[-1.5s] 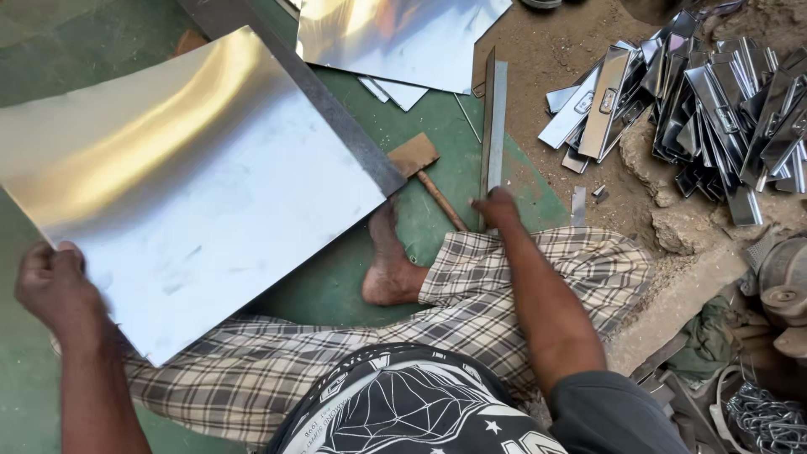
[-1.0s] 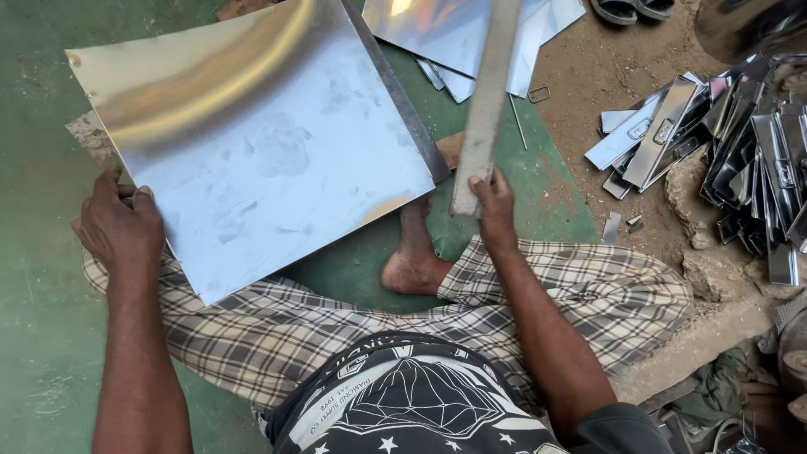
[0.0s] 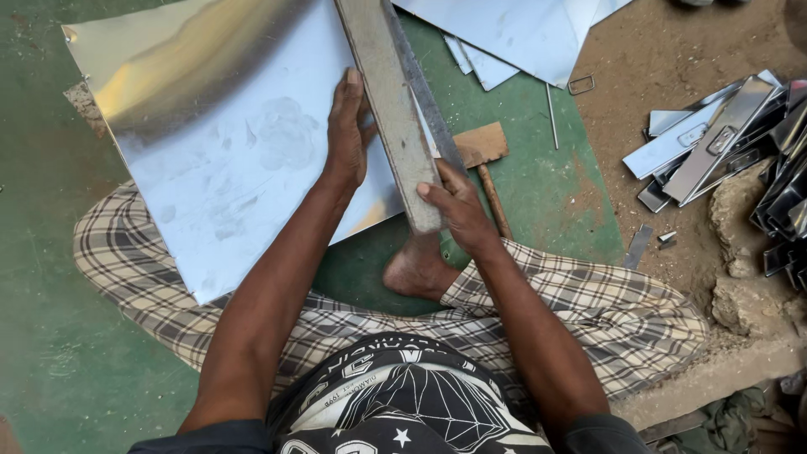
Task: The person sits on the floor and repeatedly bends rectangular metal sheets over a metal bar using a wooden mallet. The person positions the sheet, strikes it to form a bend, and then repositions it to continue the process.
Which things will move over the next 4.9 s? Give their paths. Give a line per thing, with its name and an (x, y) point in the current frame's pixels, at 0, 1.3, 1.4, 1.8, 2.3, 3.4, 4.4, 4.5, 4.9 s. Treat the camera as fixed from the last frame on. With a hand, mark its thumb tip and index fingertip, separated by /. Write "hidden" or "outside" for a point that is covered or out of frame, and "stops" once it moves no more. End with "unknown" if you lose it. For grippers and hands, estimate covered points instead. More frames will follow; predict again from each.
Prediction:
shiny rectangular metal sheet: (246, 132) (250, 125) (248, 124) (248, 109) (249, 111) (248, 103) (240, 102) stops
galvanized metal angle strip: (385, 101) (404, 93) (405, 96) (409, 89) (408, 99) (406, 100) (403, 92) (404, 92) (399, 85)
wooden mallet: (483, 164) (483, 164) (483, 164) (483, 164) (479, 175) (499, 114) (424, 44) (466, 62) (423, 36)
left hand: (349, 82)/(355, 73) (391, 62)/(357, 28) (389, 64)/(358, 29) (377, 44)/(356, 13) (371, 50)/(353, 24) (367, 47)/(351, 20) (367, 45)/(347, 15) stops
right hand: (422, 190)/(415, 174) (432, 150)/(429, 115) (432, 150)/(428, 118) (429, 127)/(423, 96) (490, 242)/(504, 225) (499, 203)/(493, 226) (456, 117)/(456, 147) (475, 94)/(460, 124) (440, 72)/(442, 105)

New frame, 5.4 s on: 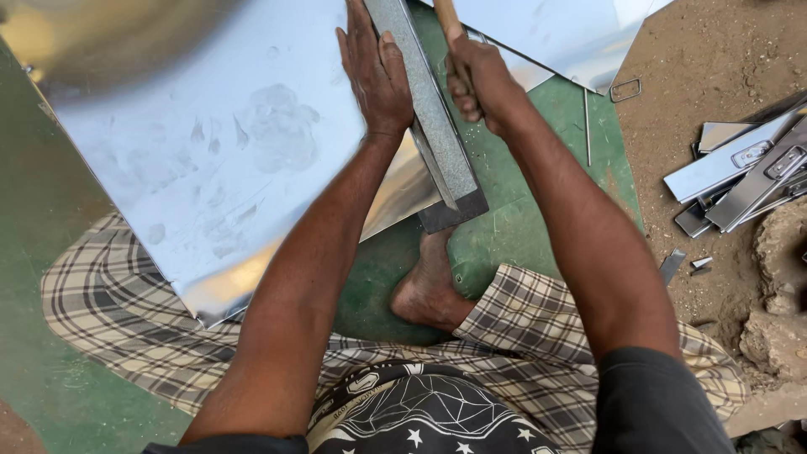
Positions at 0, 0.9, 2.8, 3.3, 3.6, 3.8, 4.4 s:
shiny rectangular metal sheet: (233, 124) (234, 127) hidden hidden hidden (247, 158) (247, 158)
galvanized metal angle strip: (422, 88) (421, 85) hidden hidden hidden (387, 126) (538, 186)
wooden mallet: (446, 15) hidden (610, 184) (604, 161) (663, 168) (487, 169) (564, 176)
right hand: (450, 35)/(447, 72) outside/(465, 39) (571, 270)/(548, 276) (587, 259)/(555, 276) (607, 218)/(562, 238) (532, 246)/(524, 278) (524, 212)/(517, 186)

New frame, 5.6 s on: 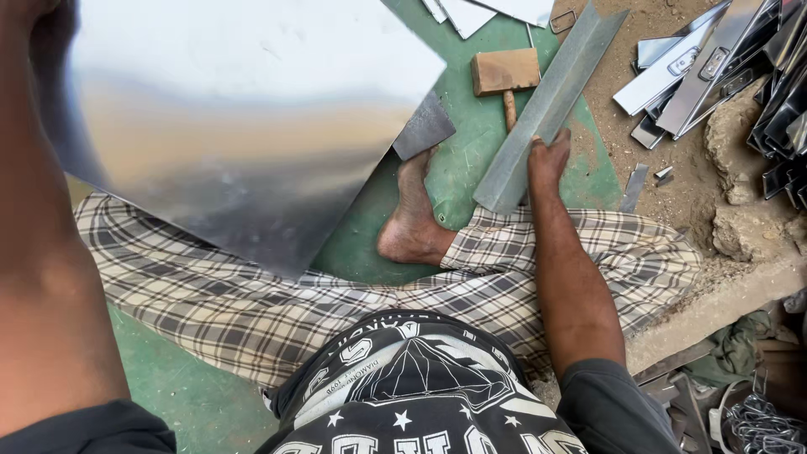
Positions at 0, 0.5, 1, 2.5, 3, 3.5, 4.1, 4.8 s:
shiny rectangular metal sheet: hidden hidden (206, 104) (214, 88) (211, 77) (208, 72) (210, 80) (205, 84)
galvanized metal angle strip: (555, 107) (377, 75) (343, 81) (382, 67) (382, 62) (381, 55) (382, 55) (377, 46)
wooden mallet: (507, 86) (507, 86) (507, 86) (566, 31) (457, 81) (437, 19) (428, 1) outside
right hand: (536, 131)/(553, 121) (412, 97)/(418, 56) (374, 117)/(388, 65) (554, 143)/(533, 158) (500, 158)/(495, 185) (472, 105)/(470, 133) (444, 38)/(441, 71) outside/(401, 14)

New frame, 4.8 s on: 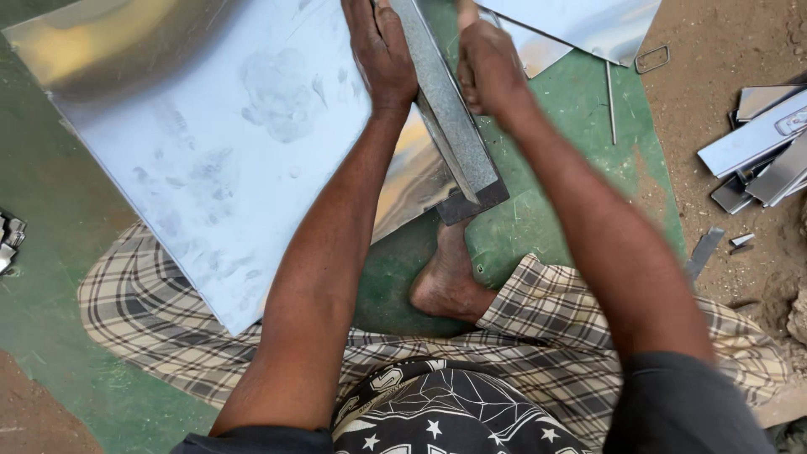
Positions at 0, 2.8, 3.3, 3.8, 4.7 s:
shiny rectangular metal sheet: (246, 124) hidden hidden hidden (270, 115)
galvanized metal angle strip: (435, 82) hidden hidden hidden (557, 121)
wooden mallet: (467, 10) (649, 119) (558, 166) (746, 166) (595, 137)
right hand: (470, 18)/(468, 52) (592, 226)/(571, 241) (580, 261)/(566, 272) (679, 214)/(621, 232) (583, 185)/(567, 164)

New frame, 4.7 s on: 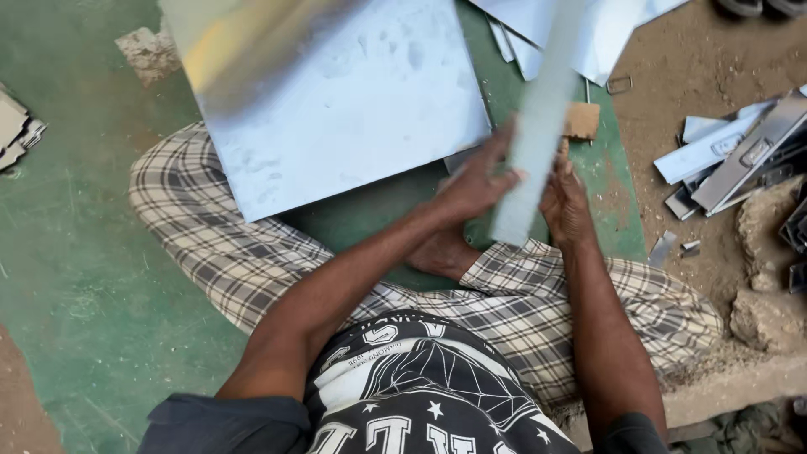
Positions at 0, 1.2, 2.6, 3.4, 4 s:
shiny rectangular metal sheet: (322, 63) hidden (99, 214) stops
shiny rectangular metal sheet: (586, 25) (586, 25) outside (322, 81) (317, 94)
galvanized metal angle strip: (545, 113) (615, 166) (615, 166) (615, 166) (608, 138)
right hand: (562, 168)/(549, 157) (565, 141)/(580, 131) outside (501, 207)/(513, 199) (578, 179)/(609, 163)

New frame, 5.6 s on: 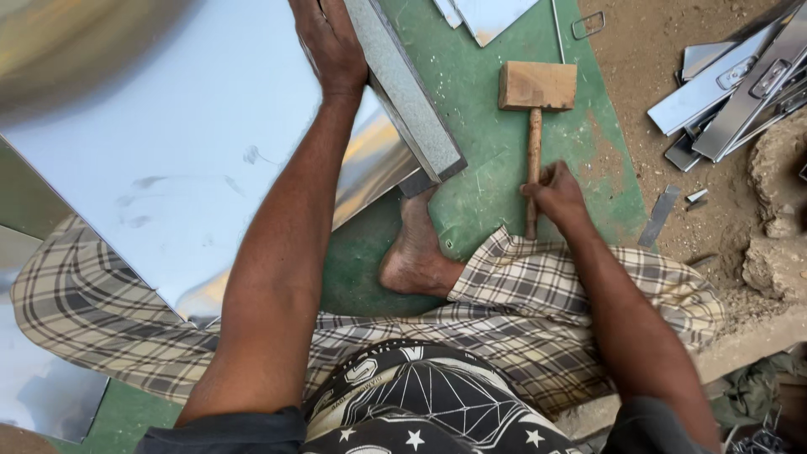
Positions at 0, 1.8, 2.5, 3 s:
wooden mallet: (536, 111) (507, 20) outside hidden
right hand: (521, 186)/(535, 181) (478, 70)/(475, 103) outside/(436, 26) outside

